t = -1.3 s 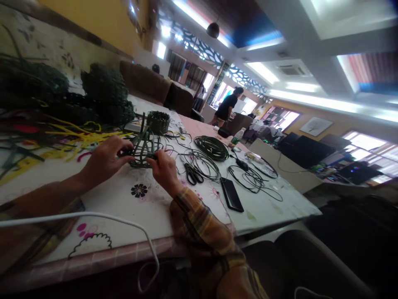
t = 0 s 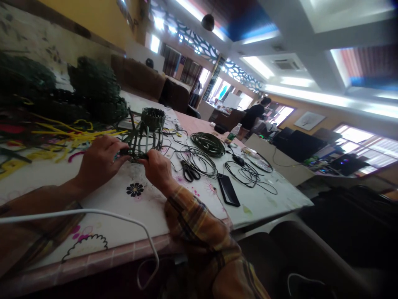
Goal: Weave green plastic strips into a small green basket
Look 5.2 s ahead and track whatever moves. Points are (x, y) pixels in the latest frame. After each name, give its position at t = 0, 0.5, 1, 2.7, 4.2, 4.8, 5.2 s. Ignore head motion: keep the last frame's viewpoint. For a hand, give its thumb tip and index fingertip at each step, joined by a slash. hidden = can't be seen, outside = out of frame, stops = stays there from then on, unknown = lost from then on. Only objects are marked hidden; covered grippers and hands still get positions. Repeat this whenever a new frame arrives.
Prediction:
partly woven green basket with loose strip ends: (136, 147) (136, 147) (136, 150) (136, 150) (137, 150) (132, 149) (127, 147)
left hand: (130, 154)/(127, 148) (137, 160)/(139, 153) (135, 158)/(138, 151) unknown
right hand: (139, 157)/(146, 160) (130, 164)/(138, 163) (146, 156)/(141, 156) (141, 158)/(139, 158) (147, 150)/(146, 153) (140, 158)/(138, 163) (136, 160)/(133, 158)

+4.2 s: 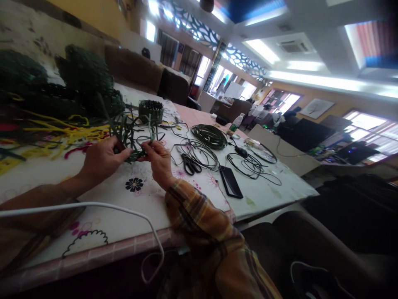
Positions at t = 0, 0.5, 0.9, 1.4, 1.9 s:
partly woven green basket with loose strip ends: (132, 144) (128, 144) (122, 141) (127, 142) (128, 143)
left hand: (131, 150)/(121, 153) (125, 143)/(118, 149) (120, 138)/(115, 143) (127, 146)/(126, 140) (129, 148)/(127, 142)
right hand: (142, 143)/(142, 147) (137, 152)/(135, 157) (133, 155)/(130, 152) (138, 150)/(140, 150) (137, 151)/(141, 152)

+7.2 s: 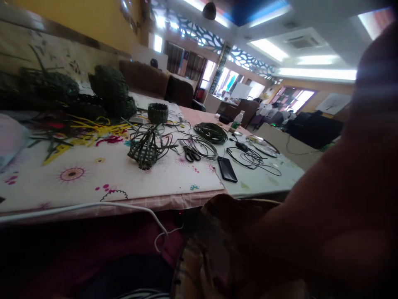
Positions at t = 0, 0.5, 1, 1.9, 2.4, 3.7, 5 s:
partly woven green basket with loose strip ends: (146, 149) (146, 149) (144, 150) (149, 141) (145, 142) stops

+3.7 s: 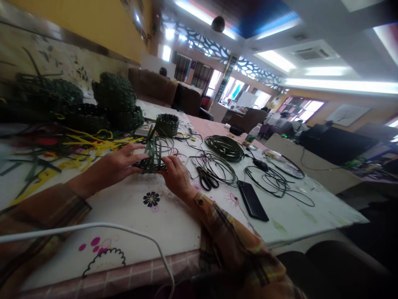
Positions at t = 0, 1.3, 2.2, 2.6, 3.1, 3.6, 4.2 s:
left hand: (141, 168)/(148, 157) (143, 164)/(144, 164) (144, 166)/(145, 164) (143, 168)/(150, 160) (144, 165)/(144, 160) (144, 166)/(147, 159) (146, 164)/(148, 159)
right hand: (158, 169)/(160, 159) (157, 171)/(159, 164) (158, 172)/(158, 168) (159, 169)/(162, 164) (159, 168)/(162, 165) (156, 170)/(157, 160) (161, 169)/(154, 161)

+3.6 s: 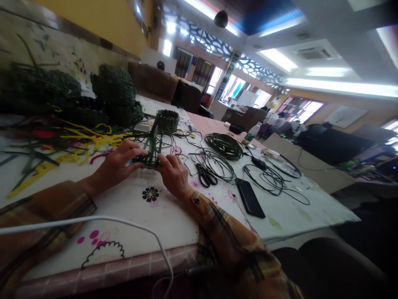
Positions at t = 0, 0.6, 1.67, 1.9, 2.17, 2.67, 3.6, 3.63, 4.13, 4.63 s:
left hand: (144, 161)/(147, 154) (146, 159)/(148, 155) (150, 159)/(145, 157) (148, 158)/(145, 157) (145, 156)/(141, 155) (141, 152)/(141, 151) (145, 155)/(137, 156) (144, 155)/(137, 157) (138, 156)/(133, 155) (138, 153)/(133, 152)
right hand: (156, 166)/(157, 156) (160, 164)/(154, 156) (161, 167)/(151, 162) stops

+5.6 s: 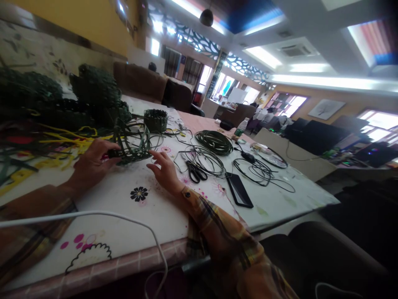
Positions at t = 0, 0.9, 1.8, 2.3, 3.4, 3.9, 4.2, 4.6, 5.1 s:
partly woven green basket with loose strip ends: (132, 146) (139, 149) (136, 150) (139, 153) (141, 151) (140, 152) (142, 153) stops
left hand: (121, 157)/(120, 149) (125, 162)/(122, 155) (129, 164)/(126, 156) (131, 166)/(129, 151) (128, 163)/(126, 156) (126, 160)/(124, 152) (128, 163)/(117, 154) (131, 166)/(120, 155) (131, 168)/(122, 156)
right hand: (148, 163)/(149, 152) (152, 160)/(151, 156) (149, 161)/(147, 159) (149, 162)/(151, 165) (151, 163)/(153, 165) (151, 164)/(153, 168) (152, 163)/(158, 171) (153, 162)/(161, 171) (154, 160)/(163, 170)

